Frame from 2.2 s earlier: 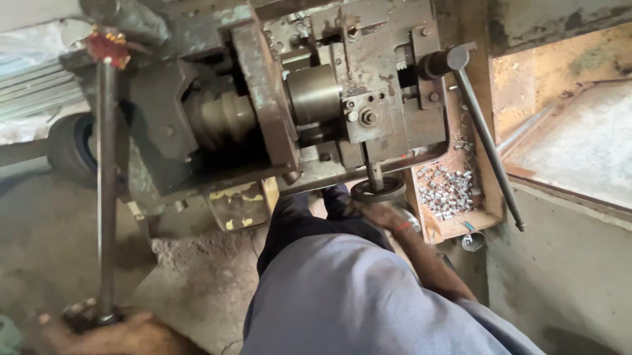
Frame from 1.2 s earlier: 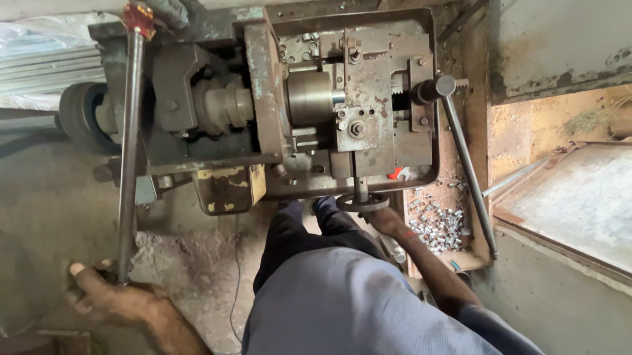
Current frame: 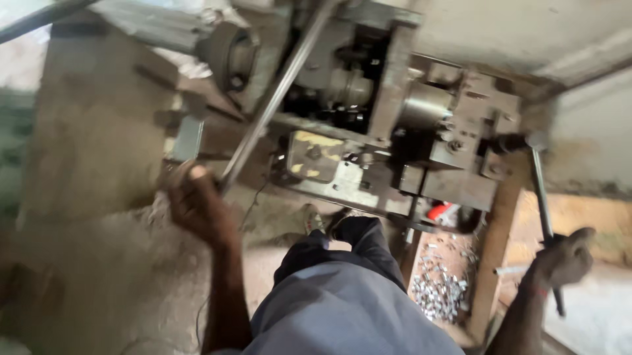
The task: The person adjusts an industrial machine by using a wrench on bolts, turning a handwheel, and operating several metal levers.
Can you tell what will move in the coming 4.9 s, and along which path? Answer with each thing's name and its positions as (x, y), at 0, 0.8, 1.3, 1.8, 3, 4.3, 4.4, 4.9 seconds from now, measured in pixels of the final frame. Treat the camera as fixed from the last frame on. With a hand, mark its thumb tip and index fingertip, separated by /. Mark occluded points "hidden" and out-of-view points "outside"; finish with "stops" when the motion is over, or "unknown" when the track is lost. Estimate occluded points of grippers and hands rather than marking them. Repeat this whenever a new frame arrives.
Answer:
long steel lever with red cloth: (276, 99) (265, 88) (277, 89) hidden (279, 92) stops
steel feed lever with round hub: (546, 222) (630, 130) (576, 118) (530, 108) stops
double open-end wrench: hidden hidden hidden hidden (527, 193) (438, 141) (438, 141) (437, 147)
left hand: (194, 171)/(190, 163) (174, 183)/(183, 183) (195, 195)/(207, 195) unknown
right hand: (593, 221)/(554, 232) outside unknown

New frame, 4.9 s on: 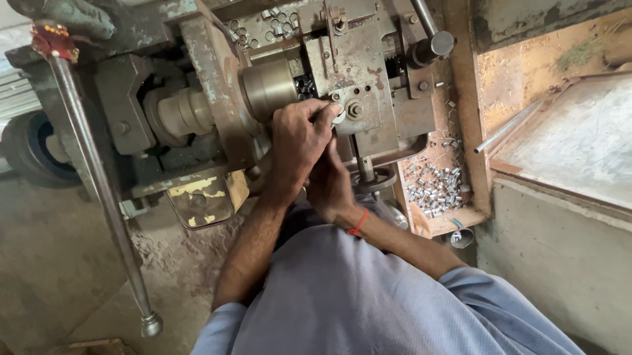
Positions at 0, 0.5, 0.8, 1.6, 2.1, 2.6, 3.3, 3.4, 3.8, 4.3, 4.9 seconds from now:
double open-end wrench: (336, 126) (344, 152) (367, 153) (384, 116) (374, 134) stops
L-shaped hex key: hidden hidden hidden hidden hidden hidden hidden hidden (443, 176) (360, 100) (348, 106)
left hand: (338, 102)/(333, 108) (339, 108)/(334, 117) (341, 115)/(340, 125) (342, 172)/(334, 158) (334, 172)/(326, 156) (327, 186)/(320, 173) (329, 189)/(322, 177) (333, 187)/(327, 181) (335, 172)/(334, 166) (346, 141)/(327, 103) (348, 147)/(329, 94)
right hand: (330, 147)/(306, 145) (351, 141)/(340, 173) (364, 153)/(355, 168) (380, 128)/(376, 122) (441, 129)/(444, 126) (398, 128)/(399, 126) (397, 127)/(400, 130) (404, 136)/(403, 138) (445, 163)/(440, 164) (367, 102)/(368, 88) (343, 113)/(354, 106)

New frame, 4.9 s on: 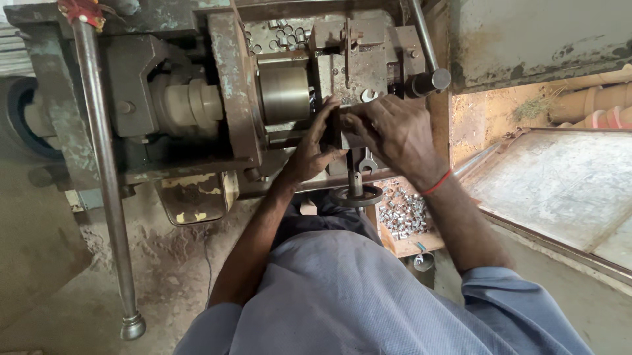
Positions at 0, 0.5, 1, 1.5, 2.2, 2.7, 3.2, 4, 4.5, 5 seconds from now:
L-shaped hex key: (357, 112) (364, 110) (379, 97) (378, 102) (382, 89) (366, 89) (361, 86) (367, 91) (376, 106) (374, 112)
right hand: (352, 118)/(362, 113) (353, 115)/(357, 107) (411, 76)/(407, 73) (444, 63)/(431, 61) (478, 74)/(436, 74) outside/(380, 32) outside/(361, 39) (387, 31)/(369, 60) (370, 118)/(382, 95) (362, 126)/(393, 111)

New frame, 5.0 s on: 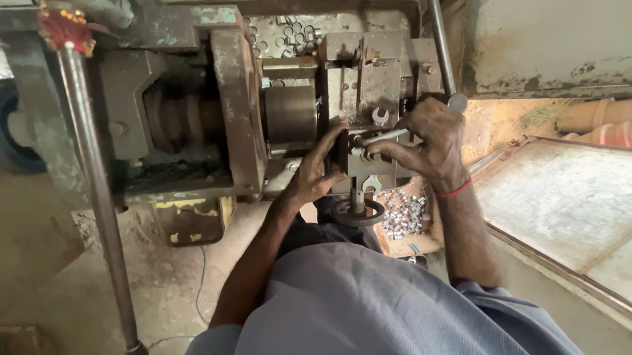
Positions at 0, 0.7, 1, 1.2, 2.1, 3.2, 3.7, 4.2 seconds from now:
L-shaped hex key: (385, 137) (386, 151) (387, 151) (387, 150) (379, 153) hidden hidden hidden
left hand: (350, 180)/(343, 125) (345, 179)/(347, 131) (349, 180)/(345, 134) (349, 180)/(345, 137) (348, 190)/(334, 160) (291, 317)/(271, 307) (286, 313)/(265, 298) (356, 236)/(343, 215)
right hand: (372, 151)/(405, 137) (372, 167)/(404, 138) (371, 167)/(404, 138) (368, 164)/(402, 137) (370, 161)/(394, 144) unknown

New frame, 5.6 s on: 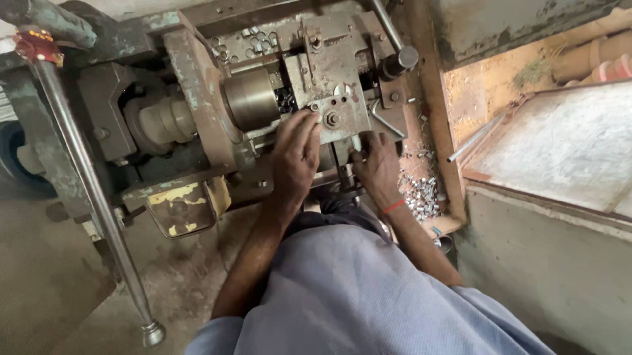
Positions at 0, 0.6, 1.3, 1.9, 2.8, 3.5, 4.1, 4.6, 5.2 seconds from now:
double open-end wrench: (353, 130) (373, 143) (349, 133) (345, 141) (346, 144) (347, 145) (347, 147) (320, 164) (305, 160)
left hand: (318, 127)/(316, 112) (319, 144)/(306, 117) (316, 136)/(312, 115) (303, 137)/(300, 116) (312, 131)/(298, 95) (312, 137)/(300, 97) (313, 134)/(299, 95) (312, 134)/(301, 98) (316, 144)/(312, 99)
right hand: (350, 150)/(364, 137) (374, 157)/(368, 160) (355, 137)/(357, 131) (347, 152)/(348, 140) (346, 154)/(342, 146) (347, 152)/(346, 143) (343, 157)/(348, 163) (297, 172)/(309, 189) (281, 159)/(288, 180)

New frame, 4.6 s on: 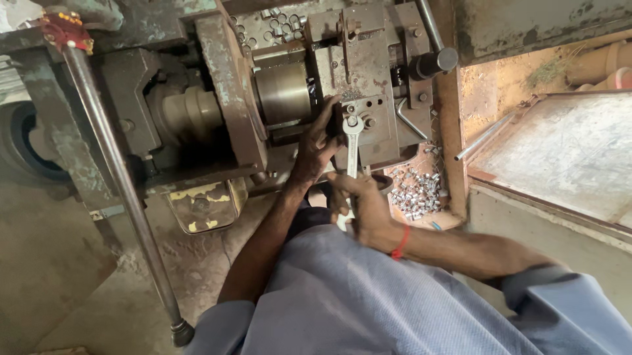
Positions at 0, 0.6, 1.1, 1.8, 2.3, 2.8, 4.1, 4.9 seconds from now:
long steel lever with red cloth: (123, 189) (123, 189) (123, 189) (123, 189) (126, 180) (129, 202) (152, 254) (152, 206)
steel feed lever with round hub: (431, 26) (431, 26) (431, 26) (431, 26) hidden hidden (472, 147) (463, 148)
double open-end wrench: (352, 168) (338, 165) (436, 196) hidden hidden hidden hidden hidden
left hand: (347, 137)/(336, 96) (350, 148)/(346, 98) (329, 156)/(321, 134) (182, 251)/(187, 242) (187, 268)/(179, 287) (176, 284)/(181, 291) (211, 303)/(181, 279) (198, 287)/(195, 286)
right hand: (332, 178)/(344, 196) (316, 163)/(322, 186) (424, 196)/(396, 211) (423, 149)/(417, 149) unknown

